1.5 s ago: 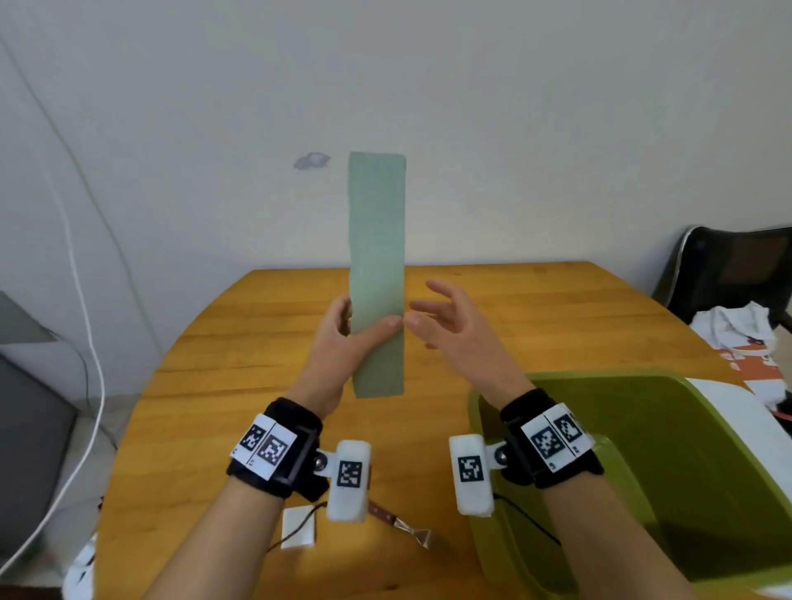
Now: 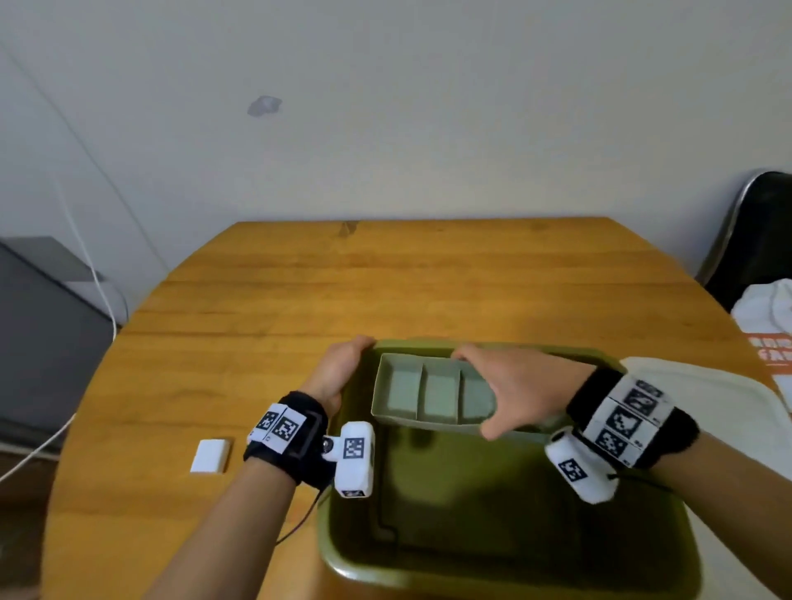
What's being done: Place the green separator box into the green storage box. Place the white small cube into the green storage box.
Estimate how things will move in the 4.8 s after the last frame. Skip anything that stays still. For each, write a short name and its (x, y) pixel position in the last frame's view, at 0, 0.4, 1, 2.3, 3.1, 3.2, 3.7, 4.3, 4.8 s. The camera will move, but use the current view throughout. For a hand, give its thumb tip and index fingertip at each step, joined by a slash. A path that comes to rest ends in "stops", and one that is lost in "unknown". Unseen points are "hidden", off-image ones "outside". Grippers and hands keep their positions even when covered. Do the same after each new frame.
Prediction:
green separator box: (464, 396) (450, 423) (450, 421) (459, 421) stops
small white cube: (210, 455) (210, 455) hidden (387, 358) (389, 484) (389, 483) (393, 477) (397, 469) (397, 469)
left hand: (373, 338)/(384, 359) (368, 345)/(367, 345) (241, 393)/(239, 396) (342, 317)/(365, 319) (354, 352)/(370, 361) (354, 352)/(370, 359) (321, 358)/(338, 355) (273, 441)/(266, 435) (281, 444)/(275, 458)
right hand: (479, 436)/(452, 369) (460, 454)/(440, 389) (428, 424)/(460, 420) (353, 388)/(347, 338) (388, 492)/(392, 476) (389, 487)/(395, 478) (388, 487)/(391, 475) (376, 423)/(391, 426) (362, 417)/(379, 424)

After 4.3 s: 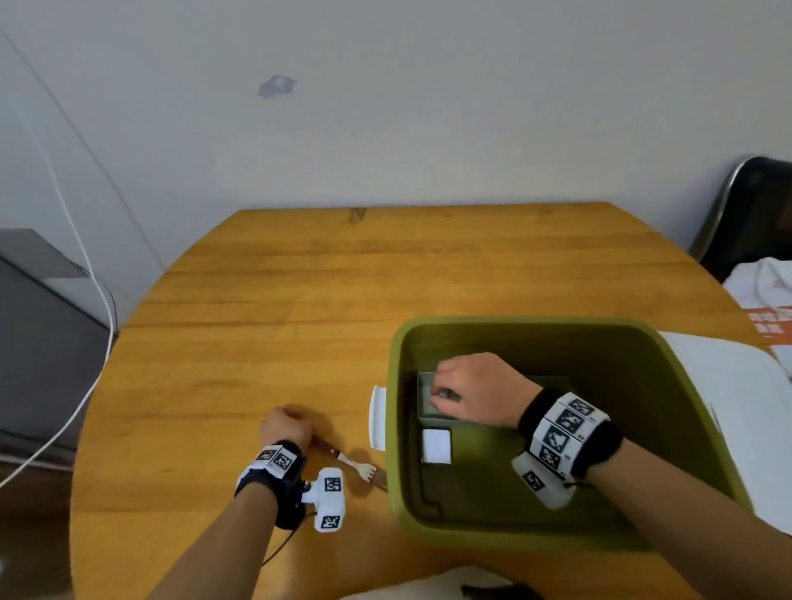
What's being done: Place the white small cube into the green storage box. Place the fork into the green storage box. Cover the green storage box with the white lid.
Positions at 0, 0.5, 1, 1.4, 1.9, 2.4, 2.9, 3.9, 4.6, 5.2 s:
fork with wooden handle: (345, 459) (345, 467) (297, 350) (416, 277) (525, 397) (513, 450) (507, 433) (517, 451) (541, 445) (541, 445)
white plastic lid: (736, 427) (736, 427) (736, 427) (736, 427) (736, 427) (736, 427) (736, 427) (736, 427) (736, 427) (742, 451)
left hand: (306, 427)/(297, 421) (318, 429)/(316, 441) (252, 326)/(247, 324) (354, 248)/(350, 241) (422, 319)/(421, 330) (417, 322)/(396, 321) (416, 321)/(393, 320) (421, 322)/(404, 322) (643, 319)/(620, 326) (623, 319)/(608, 330)
right hand: (428, 398)/(440, 401) (416, 392)/(430, 399) (399, 329)/(403, 340) (380, 286)/(384, 258) (509, 402)/(511, 392) (506, 448)/(506, 444) (509, 439)/(513, 447) (519, 449)/(525, 450) (770, 307)/(764, 323) (729, 413)/(739, 418)

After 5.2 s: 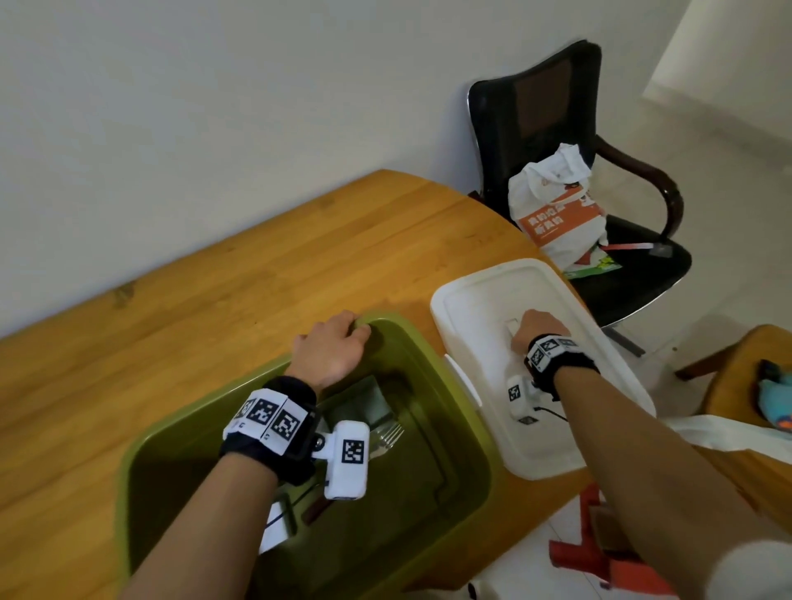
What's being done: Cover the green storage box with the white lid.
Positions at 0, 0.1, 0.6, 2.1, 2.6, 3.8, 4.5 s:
white plastic lid: (535, 365) (536, 367) (507, 262) (294, 485) (295, 490) (306, 475) (301, 478)
left hand: (364, 319)/(365, 331) (363, 318)/(365, 328) (346, 306)/(365, 309) (125, 504)/(158, 506) (142, 526)/(152, 565) (149, 514)/(152, 560) (136, 511)/(152, 546)
right hand: (516, 336)/(527, 335) (517, 340)/(527, 336) (486, 242)/(504, 234) (294, 496)/(273, 471) (295, 495)/(275, 474) (419, 375)/(451, 357) (411, 370)/(444, 364)

